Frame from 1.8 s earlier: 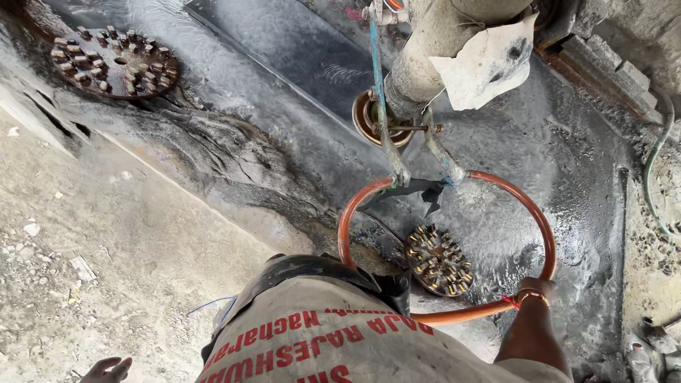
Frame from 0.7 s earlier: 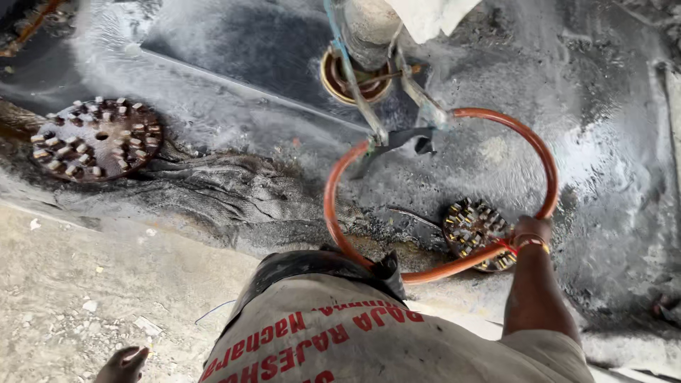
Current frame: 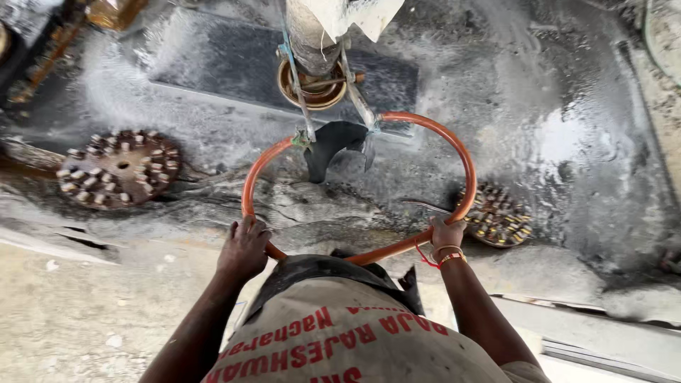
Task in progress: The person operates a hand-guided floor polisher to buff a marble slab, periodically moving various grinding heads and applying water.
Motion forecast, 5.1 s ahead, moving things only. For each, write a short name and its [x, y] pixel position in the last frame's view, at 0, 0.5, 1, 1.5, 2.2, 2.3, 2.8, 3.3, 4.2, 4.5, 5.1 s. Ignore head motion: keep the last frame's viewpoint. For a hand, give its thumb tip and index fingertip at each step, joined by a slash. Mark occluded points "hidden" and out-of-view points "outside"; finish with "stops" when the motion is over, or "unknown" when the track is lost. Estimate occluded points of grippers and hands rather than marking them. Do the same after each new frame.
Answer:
polishing machine with orange loop handle: [338, 126] [310, 131] [320, 142] [357, 144] [407, 148] [412, 147] [413, 144] [379, 133] [218, 123] [189, 120] [168, 100]
brown grinding disc with yellow-flecked rim: [313, 79] [292, 79] [297, 90] [321, 95] [351, 96] [354, 96] [357, 93] [325, 88] [214, 73] [218, 67] [211, 39]
left hand: [261, 247]/[268, 232] [232, 264]/[232, 260] [245, 275]/[242, 270] [295, 270]/[299, 266] [353, 267]/[362, 262] [359, 265]/[368, 260] [364, 253]/[375, 246] [322, 237]/[335, 230] [199, 253]/[192, 265] [124, 243]/[112, 262] [65, 234]/[4, 225]
right hand: [434, 214]/[449, 217] [400, 233]/[416, 235] [413, 240]/[428, 242] [459, 237]/[471, 238] [515, 227]/[522, 226] [522, 223]/[529, 223] [521, 217]/[528, 218] [487, 222]/[493, 224] [338, 257]/[338, 261] [404, 235]/[412, 233] [259, 145]/[264, 145]

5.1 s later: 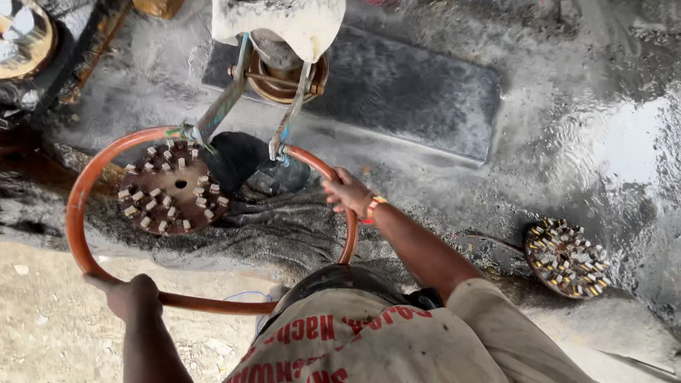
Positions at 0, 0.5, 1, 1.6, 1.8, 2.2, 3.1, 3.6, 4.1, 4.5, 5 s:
polishing machine with orange loop handle: [236, 138] [198, 106] [169, 71] [192, 49] [217, 56] [267, 65] [377, 96] [443, 120] [499, 137] [517, 163] [518, 184]
brown grinding disc with yellow-flecked rim: [285, 68] [255, 40] [236, 11] outside outside outside [352, 22] [389, 54] [423, 75] [436, 95] [440, 109]
left hand: [142, 290]/[84, 282] [88, 246]/[25, 227] [66, 198]/[19, 191] [81, 173]/[17, 153] [89, 165]/[41, 145] [141, 138]/[110, 105] [280, 162]/[268, 132] [311, 209]/[317, 199] [209, 339]/[201, 326] [224, 297]/[213, 286] [252, 272]/[244, 255]
right hand: [329, 186]/[329, 180] [286, 163]/[293, 156] [250, 132]/[260, 126] [283, 109]/[291, 99] [312, 113]/[321, 109] [368, 128]/[376, 126] [502, 183]/[506, 182] [534, 223]/[532, 231] [589, 243]/[593, 247] [610, 276]/[614, 284] [614, 306]/[621, 313]

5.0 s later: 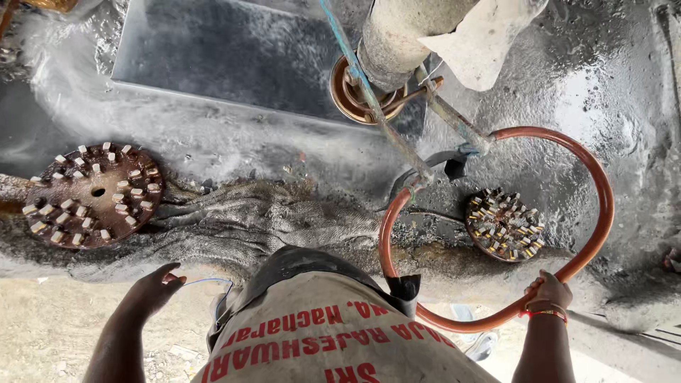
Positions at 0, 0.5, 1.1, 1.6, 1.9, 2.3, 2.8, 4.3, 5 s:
polishing machine with orange loop handle: [451, 157] [449, 157] [412, 158] [374, 158] [343, 156] [320, 156] [331, 149] [289, 80] [2, 25]
brown grinding disc with yellow-flecked rim: [368, 88] [366, 92] [348, 86] [324, 77] [308, 78] [289, 76] [289, 79] [291, 67] [291, 67]
left hand: [185, 279]/[177, 263] [247, 232]/[246, 212] [343, 286]/[339, 277] [304, 273]/[295, 268] [278, 270]/[267, 268] [245, 264]/[233, 263] [217, 259]/[227, 261] [218, 212]/[232, 221] [80, 140]/[85, 149]
right hand: [543, 266]/[549, 272] [543, 264]/[549, 270] [505, 274]/[513, 281] [406, 42]/outside [375, 55]/outside [391, 297]/[395, 262] [398, 292]/[396, 285] [434, 139]/[435, 138] [140, 127]/[146, 135]

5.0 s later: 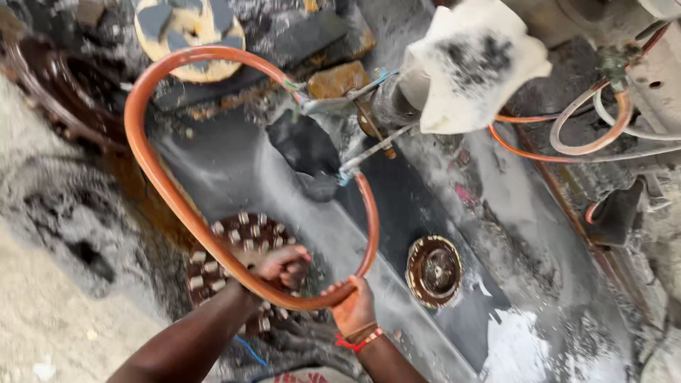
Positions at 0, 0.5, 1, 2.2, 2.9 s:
polishing machine with orange loop handle: [325, 136] [275, 52] hidden hidden hidden
left hand: [302, 249]/[302, 260] [190, 154]/[209, 159] [241, 180]/[243, 188] [369, 294]/[367, 291] [381, 235]/[371, 216]
right hand: [355, 277]/[350, 281] [350, 258]/[354, 243] outside outside [401, 247]/[402, 242]

